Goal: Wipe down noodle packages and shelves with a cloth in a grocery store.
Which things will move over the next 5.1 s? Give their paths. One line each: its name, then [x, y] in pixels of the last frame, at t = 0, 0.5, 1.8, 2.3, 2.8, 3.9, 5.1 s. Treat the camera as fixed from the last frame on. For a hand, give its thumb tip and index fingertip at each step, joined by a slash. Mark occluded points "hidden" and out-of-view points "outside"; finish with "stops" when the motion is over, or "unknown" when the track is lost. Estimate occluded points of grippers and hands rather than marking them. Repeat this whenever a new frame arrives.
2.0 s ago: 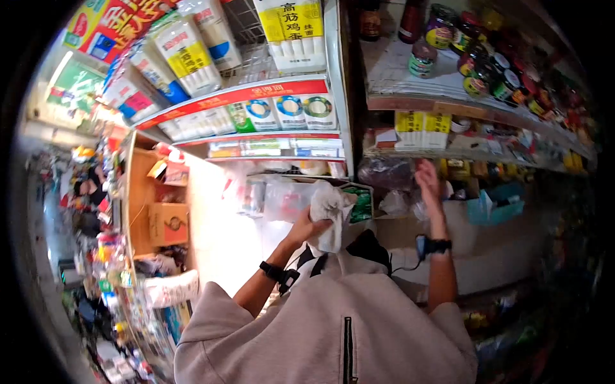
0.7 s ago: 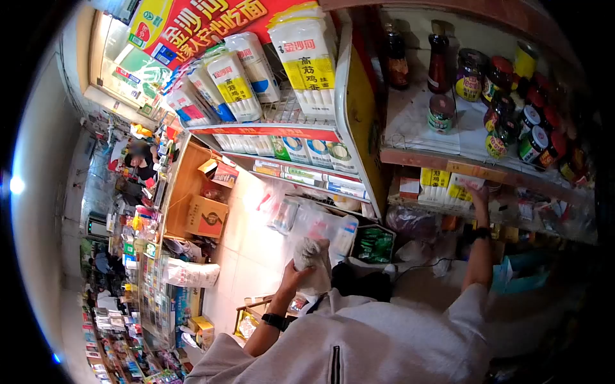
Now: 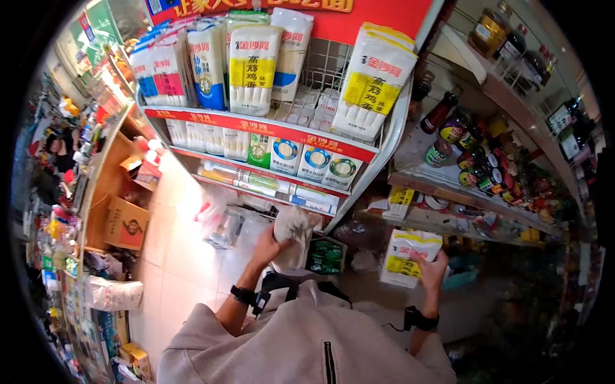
white cleaning cloth: [293, 233] [261, 140] [263, 144] [263, 145] [261, 145] [266, 143] [279, 157]
yellow-label noodle pack: [408, 259] [309, 100] [302, 57] [311, 52] hidden hidden hidden
yellow-label noodle pack: [254, 70] [254, 70] [254, 70] [254, 72] [308, 63] [338, 62] [332, 89]
left hand: [290, 240]/[283, 222] [255, 154]/[245, 111] [255, 156]/[249, 112] [254, 155]/[249, 112] [252, 155]/[250, 112] [260, 152]/[252, 111] [267, 155]/[256, 115]
right hand: [413, 251]/[421, 244] [324, 83]/[341, 72] [311, 38]/[311, 17] [252, 57]/[268, 53] [301, 49]/[308, 42] [349, 21]/[352, 14] [288, 123]/[291, 114]

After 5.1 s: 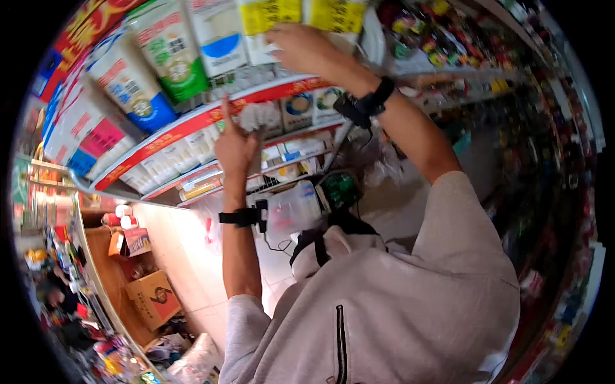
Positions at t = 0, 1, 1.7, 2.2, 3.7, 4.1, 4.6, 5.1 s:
white cleaning cloth: [258, 119] [355, 198] [327, 198] [264, 220] [238, 255] [236, 260] [247, 235] [275, 234]
yellow-label noodle pack: [270, 19] [237, 20] [237, 20] [237, 20] hidden hidden hidden hidden
yellow-label noodle pack: hidden [371, 95] [408, 113] [293, 11] [232, 35] [232, 35] [232, 35] hidden
white noodle pack with blue semicircle: [218, 34] [218, 34] [218, 34] [218, 34] [192, 27] [198, 29] [225, 103] [282, 175]
left hand: [243, 126]/[203, 96] [354, 202]/[338, 193] [325, 203]/[315, 188] [257, 233]/[250, 211] [227, 264]/[224, 245] [221, 270]/[220, 252] [218, 235]/[237, 214] [271, 230]/[256, 209]
right hand: [255, 74]/[251, 65] [372, 81]/[374, 75] [420, 117]/[419, 104] outside [168, 4]/outside [160, 9]/outside [177, 69]/[195, 43] [316, 206]/[314, 211]

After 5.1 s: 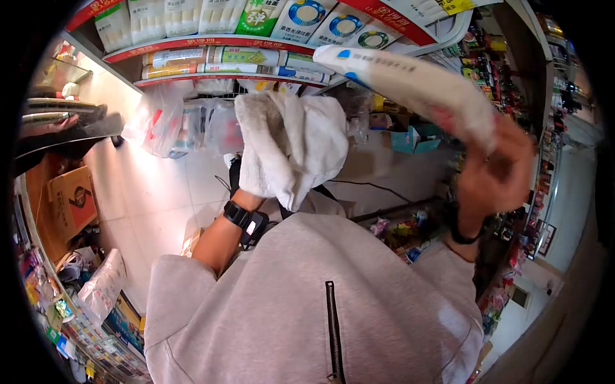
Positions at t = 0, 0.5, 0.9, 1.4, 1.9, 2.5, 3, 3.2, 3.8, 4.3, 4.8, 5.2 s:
white cleaning cloth: [288, 144] [311, 148] [335, 149] [385, 170] [403, 154] [394, 153] [368, 124] [372, 155] [364, 148] [350, 131] [386, 110] [375, 139]
white noodle pack with blue semicircle: [408, 86] [340, 116] [370, 106] [376, 87] hidden hidden [364, 155] [372, 133] [373, 126] [372, 126] [368, 131] [359, 74]
left hand: [289, 137]/[278, 106] [324, 127]/[335, 110] [349, 143]/[351, 127] [399, 160]/[390, 129] [418, 178]/[407, 128] [404, 170]/[389, 124] [367, 107]/[350, 86] [375, 145]/[351, 112] [381, 157]/[353, 116] [365, 110]/[346, 92] [394, 106]/[375, 80] [388, 134]/[362, 98]
right hand: [451, 136]/[468, 140] [348, 184]/[358, 171] [383, 139]/[404, 119] [385, 120]/[390, 98] unknown

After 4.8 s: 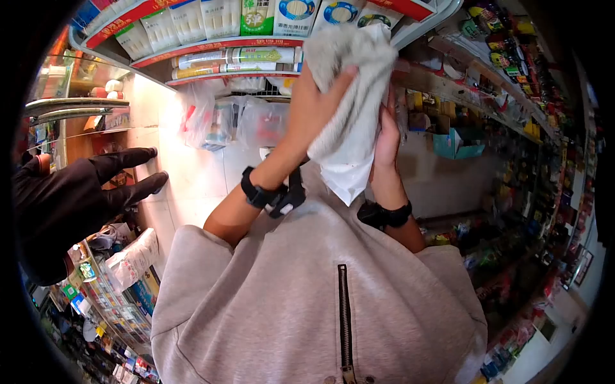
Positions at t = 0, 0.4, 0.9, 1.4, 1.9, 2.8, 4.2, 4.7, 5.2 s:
white cleaning cloth: [351, 88] [345, 123] [330, 83] [341, 133] [346, 122] [369, 169] [338, 182] [334, 180] [370, 121]
white noodle pack with blue semicircle: [360, 120] [347, 59] [361, 97] [365, 94] [372, 112] [386, 114] [426, 73] [421, 65] [421, 65]
left hand: [354, 81]/[336, 58] [356, 115]/[329, 80] [335, 66]/[323, 51] [348, 122]/[337, 95] [349, 133]/[347, 89] [357, 200]/[391, 185] [338, 177]/[328, 164] [330, 171]/[318, 161] [343, 100]/[351, 90]
right hand: [381, 95]/[380, 71] [366, 97]/[376, 72] [345, 119]/[380, 81] [380, 101]/[377, 83] [378, 114]/[378, 99] [409, 132]/[402, 116] [438, 68]/[424, 69] [425, 80]/[418, 79] [403, 105]/[384, 89]

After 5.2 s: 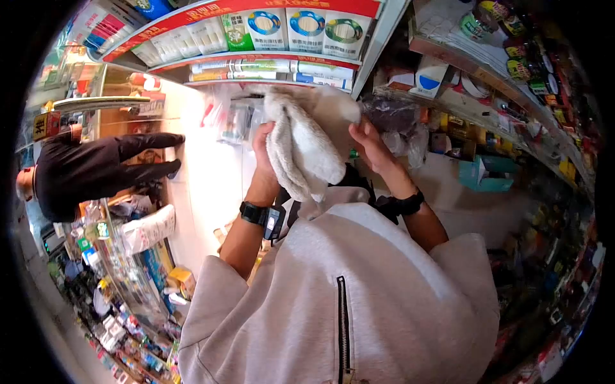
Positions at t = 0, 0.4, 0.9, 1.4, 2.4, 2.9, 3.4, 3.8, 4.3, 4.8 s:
white cleaning cloth: [306, 142] [267, 134] [260, 123] [251, 145] [248, 159] [271, 146] [255, 140] [247, 147] [251, 150] [249, 145]
left hand: [269, 121]/[289, 108] [227, 114]/[255, 108] [218, 134]/[215, 113] [221, 117]/[235, 115] [245, 125]/[256, 125] [257, 132]/[257, 119] [212, 133]/[205, 124] [194, 144]/[192, 122] [197, 140]/[193, 137] [183, 144]/[181, 129]
right hand: [345, 124]/[340, 104] [284, 126]/[291, 114] [306, 130]/[313, 122] [291, 134]/[313, 105] [267, 133]/[268, 128] [271, 136]/[274, 126] [328, 141]/[322, 124] [318, 148]/[321, 137] [302, 156]/[303, 151] [321, 152]/[323, 140]

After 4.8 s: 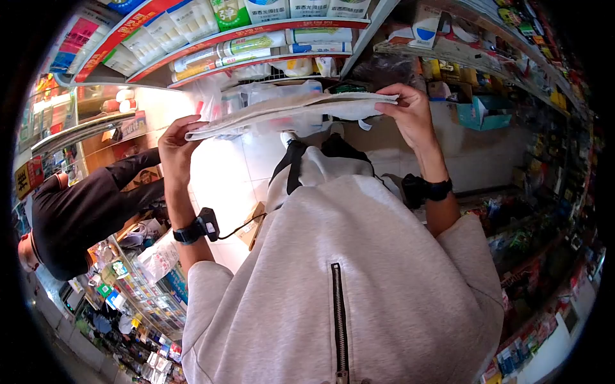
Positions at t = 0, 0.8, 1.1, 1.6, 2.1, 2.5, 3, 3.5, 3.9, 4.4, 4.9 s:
white cleaning cloth: [293, 110] [294, 97] [296, 83] [298, 90] [308, 106] [299, 90] [257, 78] [278, 104] [276, 114] [276, 111] [316, 84]
left hand: [203, 132]/[198, 115] [211, 108]/[212, 102] [295, 97]/[291, 85] [286, 119]/[293, 88] [263, 103]/[258, 92] [248, 93]/[243, 77] [239, 96]/[256, 88] [228, 103]/[256, 87] [217, 111]/[244, 90] [188, 129]/[213, 107] [256, 100]/[266, 90]
right hand: [375, 104]/[374, 92] [381, 69]/[380, 63] [309, 90]/[312, 76] [320, 106]/[320, 88] [356, 93]/[353, 79] [358, 82]/[354, 66] [257, 92]/[251, 80] [260, 134]/[253, 119] [338, 84]/[322, 88] [351, 65]/[345, 56] [351, 43]/[350, 22]

